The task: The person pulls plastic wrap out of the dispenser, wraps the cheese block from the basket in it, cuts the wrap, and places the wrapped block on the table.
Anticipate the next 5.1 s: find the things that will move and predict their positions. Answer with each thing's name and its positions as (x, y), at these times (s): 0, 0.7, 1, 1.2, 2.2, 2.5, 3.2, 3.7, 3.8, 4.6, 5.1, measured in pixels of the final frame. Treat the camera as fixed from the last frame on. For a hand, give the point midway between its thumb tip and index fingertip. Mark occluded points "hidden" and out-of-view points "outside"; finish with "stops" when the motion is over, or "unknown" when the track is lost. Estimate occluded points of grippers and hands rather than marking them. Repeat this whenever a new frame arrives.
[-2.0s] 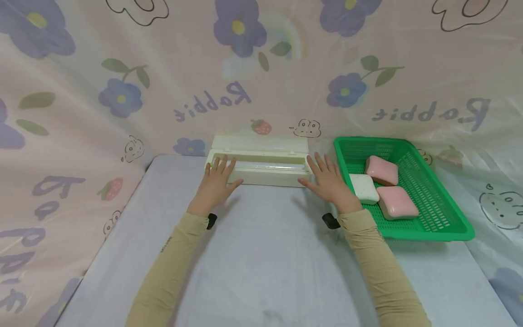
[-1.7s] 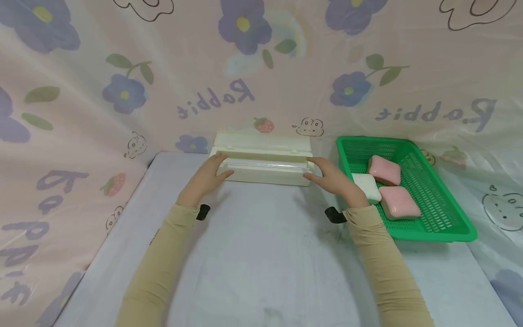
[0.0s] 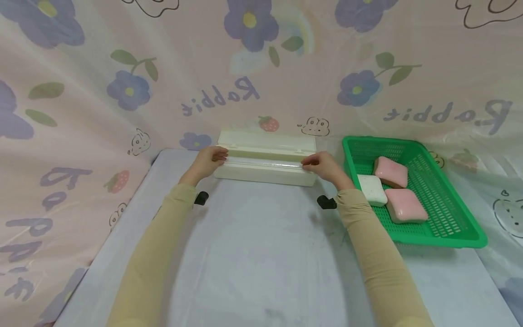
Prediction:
clear plastic wrap sheet: (265, 164) (263, 164) (265, 163) (265, 164) (266, 161) (266, 160) (268, 160) (268, 157) (267, 156) stops
left hand: (227, 157) (227, 158) (229, 158) (229, 159) (232, 153) (233, 154) (230, 153) (229, 149) (229, 148) (223, 143) (220, 142)
right hand: (305, 166) (303, 167) (304, 166) (304, 166) (304, 160) (305, 161) (309, 159) (312, 153) (312, 152) (317, 146) (321, 143)

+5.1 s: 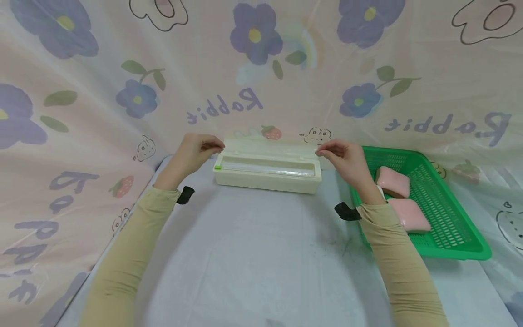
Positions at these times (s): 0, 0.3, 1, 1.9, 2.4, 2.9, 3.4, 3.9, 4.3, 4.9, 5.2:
clear plastic wrap sheet: (269, 160) (269, 159) (269, 157) (268, 159) (267, 162) (265, 192) (266, 223) (265, 231) stops
left hand: (224, 149) (222, 145) (216, 138) (207, 137) (202, 150) (198, 207) (211, 261) (215, 274) (217, 272) (211, 264) (214, 265)
right hand: (323, 151) (326, 148) (334, 148) (339, 158) (346, 168) (342, 224) (330, 275) (320, 285) (318, 286) (325, 297) (337, 286)

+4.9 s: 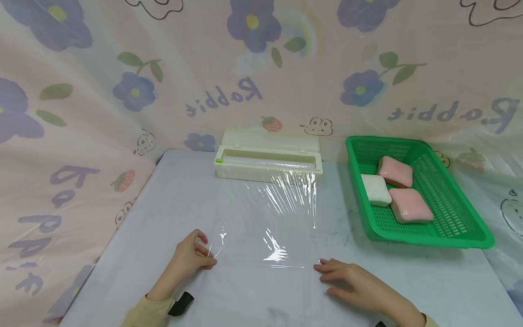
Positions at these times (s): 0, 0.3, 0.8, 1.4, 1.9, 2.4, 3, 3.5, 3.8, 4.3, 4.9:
white cheese block: (376, 190) (376, 190) (376, 190) (376, 190) (376, 190) (376, 190) (382, 184) (383, 189) (389, 190) (392, 163) (308, 175)
right hand: (326, 287) (338, 277) (378, 198) (394, 162) (396, 171) (392, 172) (390, 169) (393, 176) (401, 177) (416, 155) (335, 173)

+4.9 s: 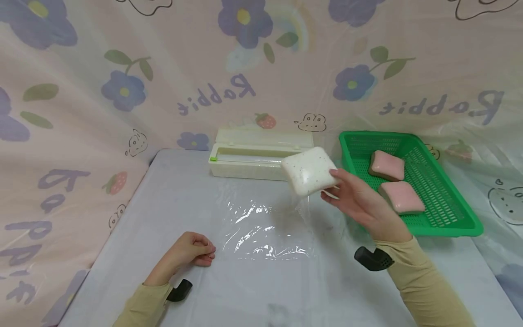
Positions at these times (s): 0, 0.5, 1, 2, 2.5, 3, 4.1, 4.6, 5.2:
white cheese block: (310, 172) (276, 198) (268, 207) (264, 211) (262, 216) stops
clear plastic wrap sheet: (263, 218) (264, 218) (264, 218) (264, 218) (263, 218) (263, 218) (264, 217) (263, 215) (263, 207)
left hand: (215, 253) (215, 253) (215, 253) (215, 253) (215, 252) (215, 253) (215, 250) (214, 247) (213, 232)
right hand: (330, 168) (293, 204) (284, 212) (279, 217) (278, 220) (282, 224) (314, 249) (313, 253) (312, 227)

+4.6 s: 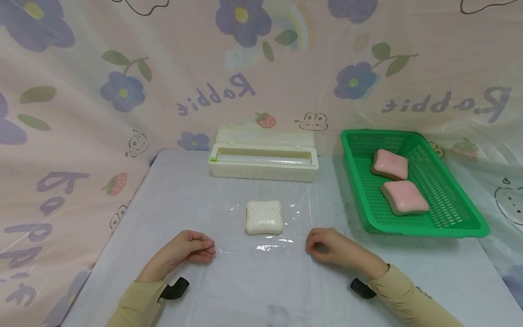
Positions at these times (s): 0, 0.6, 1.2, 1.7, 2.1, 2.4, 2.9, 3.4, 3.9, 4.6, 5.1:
white cheese block: (264, 218) (264, 218) (264, 218) (264, 218) (264, 218) (264, 218) (263, 216) (264, 214) (264, 206) (264, 184) (265, 181)
clear plastic wrap sheet: (263, 215) (263, 208) (264, 206) (264, 206) (264, 206) (264, 205) (264, 206) (264, 205) (264, 197) (264, 183) (265, 181)
left hand: (214, 248) (213, 233) (215, 218) (215, 213) (215, 212) (238, 219) (258, 229) (255, 223) (257, 208) (255, 177) (246, 176)
right hand: (314, 254) (313, 228) (307, 221) (308, 224) (310, 220) (302, 213) (276, 225) (275, 222) (276, 206) (279, 179) (287, 178)

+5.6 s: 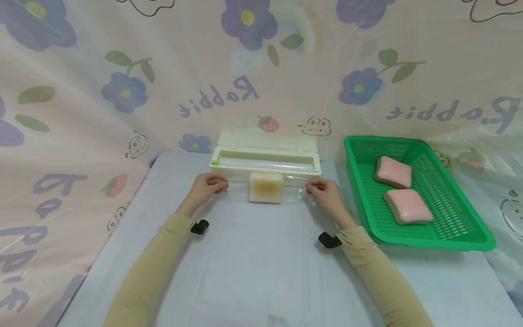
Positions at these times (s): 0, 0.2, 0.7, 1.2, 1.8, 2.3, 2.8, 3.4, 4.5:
left hand: (229, 183) (226, 180) (229, 180) (229, 181) (227, 182) (209, 170) (214, 161) stops
right hand: (310, 187) (311, 186) (306, 183) (306, 184) (309, 183) (304, 161) (263, 147) (231, 152) (217, 159)

